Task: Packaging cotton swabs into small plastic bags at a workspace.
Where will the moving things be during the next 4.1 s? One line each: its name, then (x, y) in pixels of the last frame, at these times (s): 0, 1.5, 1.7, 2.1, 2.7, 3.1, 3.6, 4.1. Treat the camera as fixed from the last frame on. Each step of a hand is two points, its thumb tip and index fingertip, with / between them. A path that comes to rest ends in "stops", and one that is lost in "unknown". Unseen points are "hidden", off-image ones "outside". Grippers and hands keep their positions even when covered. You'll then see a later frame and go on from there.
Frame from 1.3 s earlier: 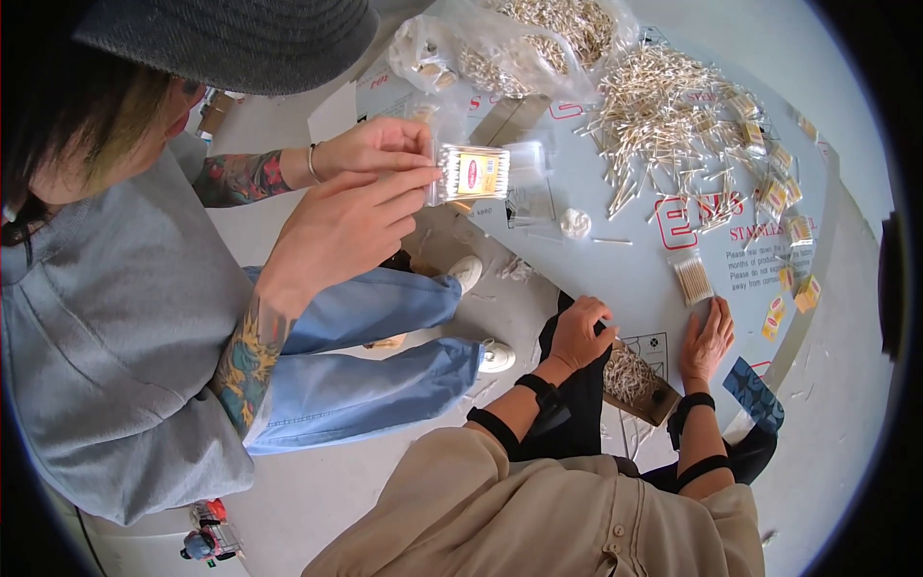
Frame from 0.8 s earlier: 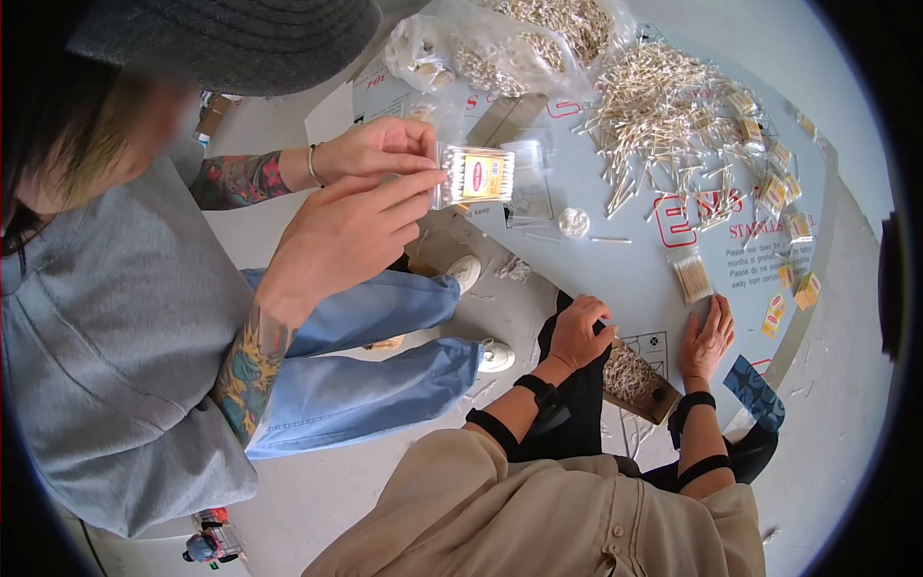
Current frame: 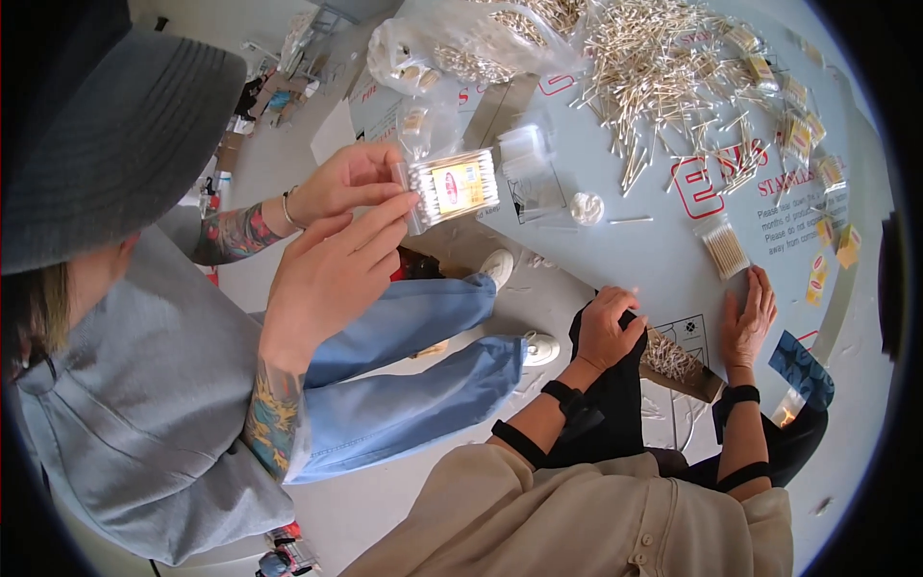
clear bag of cotton swabs with yellow label: (454, 188) (612, 268) (637, 333) (707, 401) (722, 352) (726, 346) stops
left hand: (641, 320)/(632, 310) (543, 285)/(549, 282) (593, 335)/(583, 331) (658, 392)/(648, 394) (716, 334)/(714, 341) (721, 337)/(723, 341) stops
right hand: (737, 296)/(752, 273) (638, 240)/(622, 221) (667, 285)/(651, 262) (733, 341)/(725, 318) (720, 350)/(719, 349) (726, 340)/(724, 347) stops

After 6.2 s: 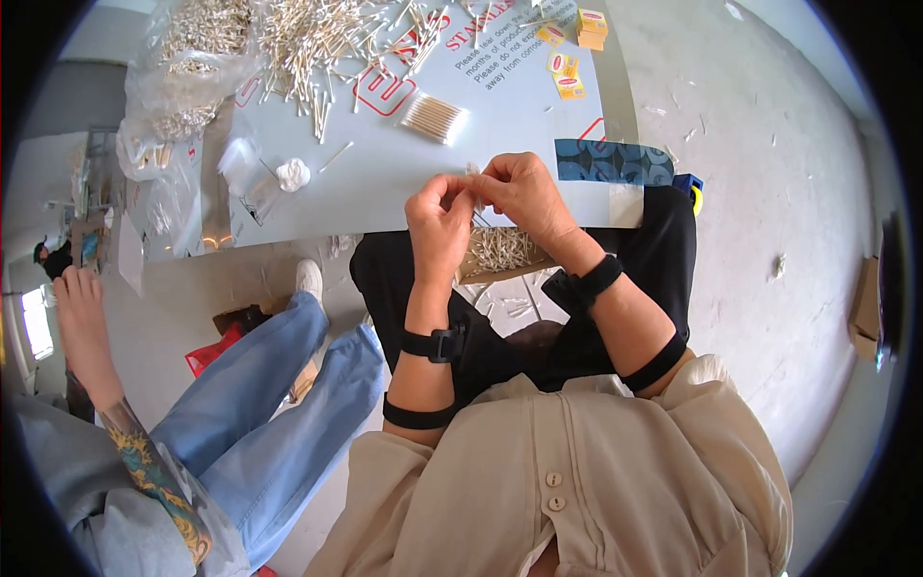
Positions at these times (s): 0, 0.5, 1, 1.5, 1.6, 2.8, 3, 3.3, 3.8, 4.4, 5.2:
left hand: (471, 186)/(473, 192) (468, 177)/(468, 184) (477, 186)/(472, 194) (452, 189)/(447, 191) (451, 193)/(452, 188) (459, 186)/(461, 178) (458, 186)/(459, 177) (459, 185)/(461, 176) (461, 187)/(464, 174) (447, 175)/(443, 176) (376, 192)/(382, 189)
right hand: (469, 180)/(484, 196) (475, 173)/(476, 186) (481, 178)/(483, 190) (484, 176)/(489, 187) (482, 180)/(486, 190) (472, 192)/(474, 200) (472, 193)/(474, 200) (475, 194)/(477, 198) (479, 191)/(477, 197) (474, 186)/(474, 194) (497, 172)/(499, 183)

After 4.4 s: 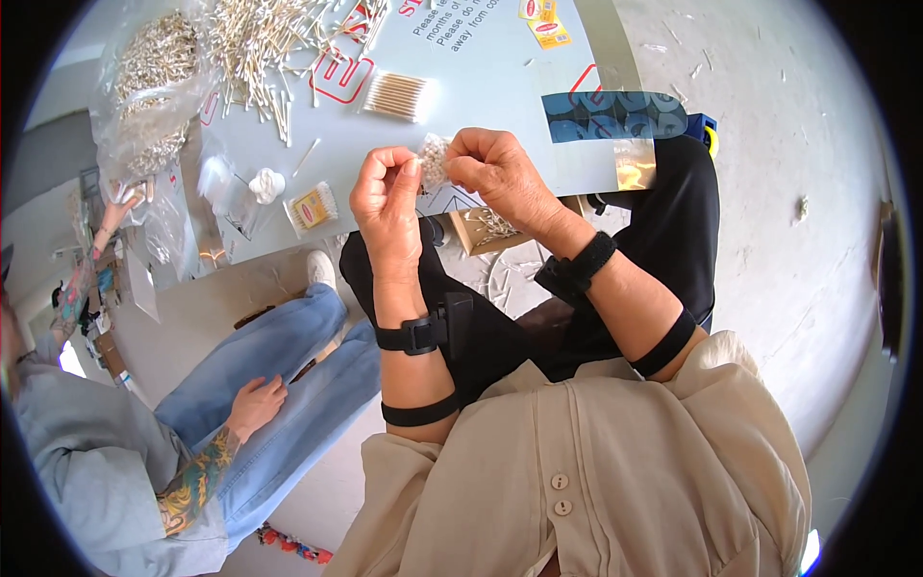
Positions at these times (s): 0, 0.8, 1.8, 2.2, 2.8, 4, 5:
clear bag of cotton swabs with yellow label: (434, 162) (458, 147) (453, 142) (456, 141) (458, 139) (463, 139) (480, 137)
single cotton swab: hidden (374, 208) (363, 112) (430, 146) hidden hidden hidden
left hand: (416, 159)/(412, 161) (334, 200)/(340, 195) (355, 146)/(353, 149) (402, 168)/(404, 152) (432, 143)/(439, 135) (464, 133)/(452, 133) (468, 153)/(455, 133)
right hand: (450, 165)/(453, 174) (473, 146)/(478, 158) (471, 148)/(473, 157) (471, 148)/(473, 158) (470, 151)/(473, 158) (476, 147)/(478, 156) (493, 146)/(483, 126)

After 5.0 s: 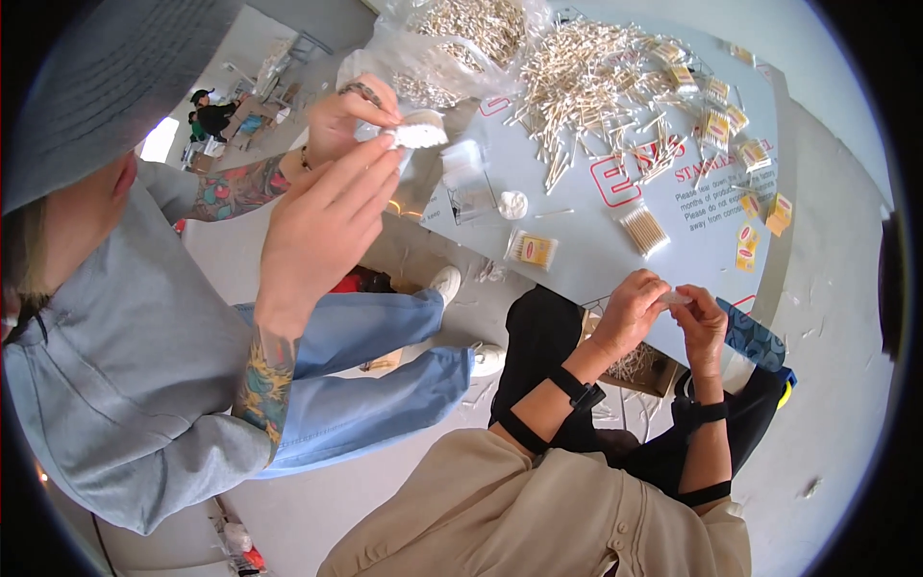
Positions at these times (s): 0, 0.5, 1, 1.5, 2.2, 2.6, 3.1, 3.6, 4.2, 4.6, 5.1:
clear bag of cotton swabs with yellow label: (674, 299) (671, 301) (669, 301) (666, 302) (667, 306) (664, 313) (664, 310) (663, 309) (665, 312) (663, 311) (652, 306)
left hand: (662, 304)/(667, 287) (660, 310)/(667, 298) (659, 310)/(663, 304) (653, 314)/(656, 306) (648, 313)/(657, 308) (649, 310)/(652, 309) (651, 309)/(650, 308) (659, 310)/(658, 307) (656, 308)/(652, 309) (655, 310)/(658, 304) (655, 314)/(658, 299)
right hand: (673, 309)/(677, 292) (678, 308)/(680, 292) (675, 309)/(678, 302) (675, 312)/(679, 309) (679, 318)/(680, 312) (677, 315)/(684, 316) (669, 317)/(676, 300) (666, 315)/(672, 306) (674, 310)/(681, 311) (672, 316)/(678, 314) (670, 312)/(671, 304)

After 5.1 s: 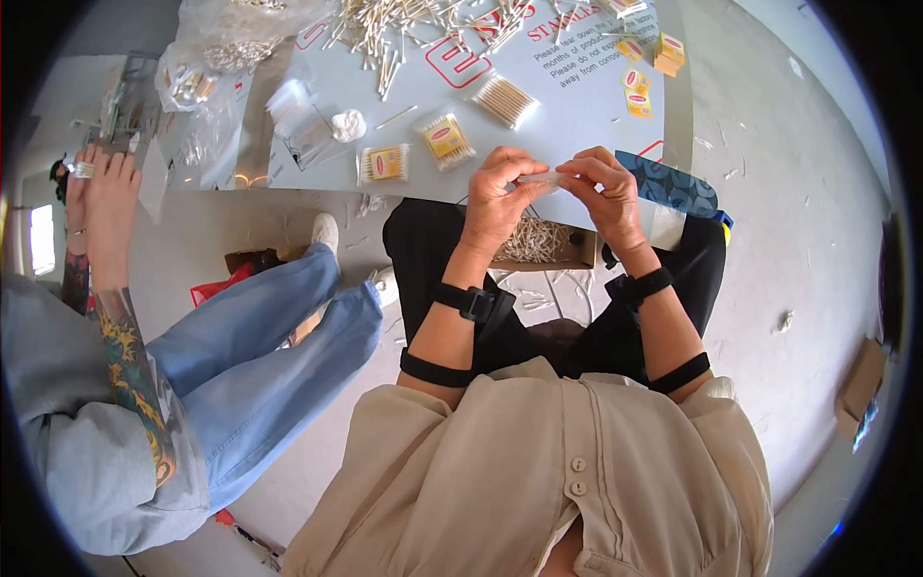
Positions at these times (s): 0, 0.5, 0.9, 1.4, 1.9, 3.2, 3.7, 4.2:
clear bag of cotton swabs with yellow label: (541, 180) (548, 184) (557, 195) (551, 208) (573, 126) stops
clear bag of cotton swabs with yellow label: (446, 141) (446, 141) (446, 141) (446, 141) (452, 144) (543, 173) (539, 168) (554, 170)
left hand: (547, 187)/(545, 170) (541, 175)/(538, 170) (543, 182)/(547, 182) (512, 188)/(516, 185) (447, 151)/(434, 110) (494, 170)/(489, 179) stops
right hand: (563, 181)/(563, 171) (563, 179)/(567, 175) (569, 188)/(571, 184) (583, 188)/(586, 187) (603, 110)/(610, 101) (566, 200)/(561, 177) (560, 223)/(566, 175) (573, 202)/(573, 178)

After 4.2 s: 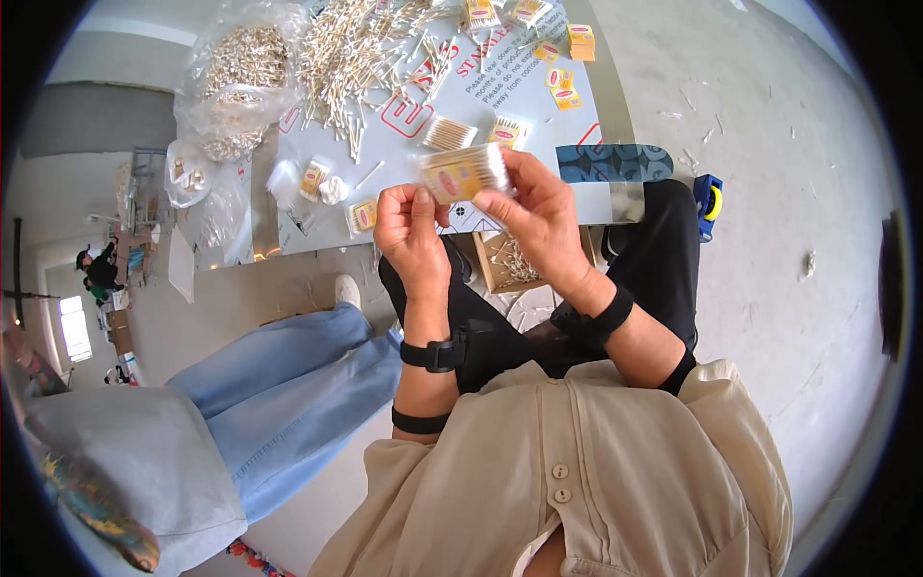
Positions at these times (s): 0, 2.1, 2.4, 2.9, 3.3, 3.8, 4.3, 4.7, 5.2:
clear bag of cotton swabs with yellow label: (463, 175) (486, 194) (493, 222) (491, 242) (488, 241) (490, 220) (447, 202) stops
left hand: (421, 188)/(422, 195) (436, 187)/(447, 195) (449, 200)/(454, 185) (452, 217)/(456, 215) (438, 211)/(447, 194) (478, 230)/(473, 200) (444, 214)/(433, 192) (440, 212)/(435, 195) (437, 211)/(426, 191)
right hand: (480, 194)/(480, 176) (512, 171)/(487, 173) (515, 193)/(484, 196) (544, 185)/(502, 201) (501, 233)/(494, 233) (503, 193)/(491, 203) (474, 214)/(467, 185) (466, 204)/(459, 190) (461, 203)/(454, 187)

